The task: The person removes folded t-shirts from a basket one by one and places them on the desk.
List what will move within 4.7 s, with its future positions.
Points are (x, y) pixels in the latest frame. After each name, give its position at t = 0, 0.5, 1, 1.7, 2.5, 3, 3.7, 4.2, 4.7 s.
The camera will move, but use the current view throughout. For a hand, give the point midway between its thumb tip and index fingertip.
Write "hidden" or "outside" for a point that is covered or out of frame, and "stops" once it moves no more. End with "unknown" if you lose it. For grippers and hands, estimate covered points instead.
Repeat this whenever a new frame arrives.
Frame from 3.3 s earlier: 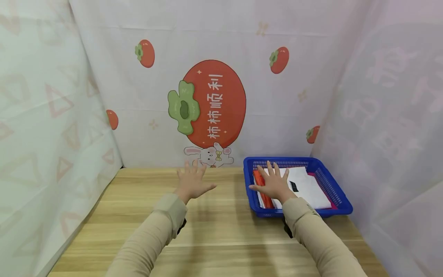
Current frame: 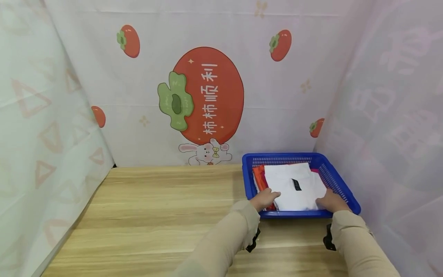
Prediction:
white folded t-shirt with black label: (294, 187) (295, 187) (294, 187) (295, 187) (289, 185) (273, 178) (247, 179) (232, 182) (216, 184)
left hand: (277, 192) (278, 196) (280, 191) (280, 190) (269, 184) (252, 178) (225, 177) (211, 180) (196, 183)
right hand: (327, 197) (326, 197) (327, 193) (325, 189) (318, 184) (301, 176) (275, 175) (260, 177) (244, 179)

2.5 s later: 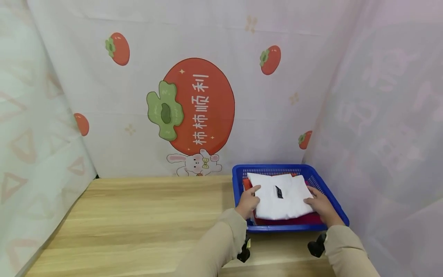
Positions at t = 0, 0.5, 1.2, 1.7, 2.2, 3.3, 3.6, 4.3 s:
white folded t-shirt with black label: (280, 196) (264, 189) (239, 190) (224, 193) (208, 195) (193, 205) (192, 206) (194, 204)
left hand: (259, 195) (242, 189) (216, 189) (201, 192) (185, 195) (171, 204) stops
right hand: (308, 195) (292, 187) (266, 186) (251, 189) (235, 191) (216, 198) (215, 200) (219, 200)

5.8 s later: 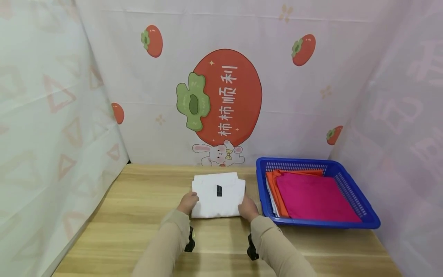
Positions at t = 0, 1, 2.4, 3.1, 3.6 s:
left hand: (197, 197) (207, 191) (247, 191) (264, 194) (280, 196)
right hand: (243, 201) (240, 189) (285, 190) (304, 194) (317, 197)

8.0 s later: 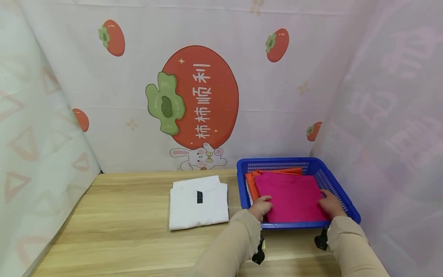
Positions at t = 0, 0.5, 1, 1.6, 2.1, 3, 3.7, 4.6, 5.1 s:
magenta folded t-shirt: (291, 198) (292, 197) (291, 196) (286, 195) (271, 197) (231, 201) (197, 204) (158, 209) (143, 215)
left hand: (273, 204) (272, 200) (270, 195) (262, 190) (246, 191) (208, 195) (176, 201) (135, 207) (122, 210)

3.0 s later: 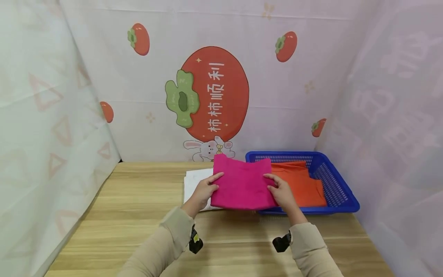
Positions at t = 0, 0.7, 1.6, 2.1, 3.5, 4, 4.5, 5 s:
magenta folded t-shirt: (243, 183) (213, 185) (178, 190) (165, 195) (150, 194) stops
left hand: (221, 181) (192, 185) (156, 189) (144, 192) (123, 194) unknown
right hand: (267, 181) (236, 183) (201, 188) (188, 194) (172, 199) (176, 204) (178, 203) (194, 189)

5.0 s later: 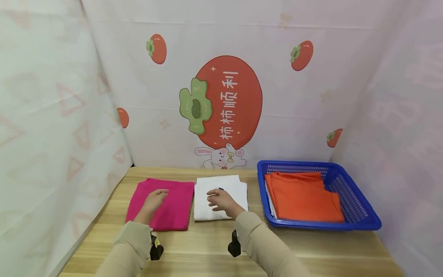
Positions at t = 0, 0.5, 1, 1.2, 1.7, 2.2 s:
left hand: (166, 193) (192, 189) (216, 189) (224, 190) (247, 193) (267, 195)
right hand: (206, 198) (228, 194) (253, 191) (263, 192) (286, 193) (304, 196)

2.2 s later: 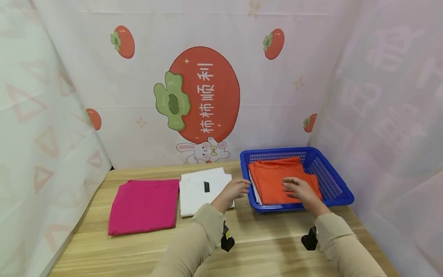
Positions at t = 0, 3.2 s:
left hand: (250, 185) (274, 193)
right hand: (285, 182) (312, 189)

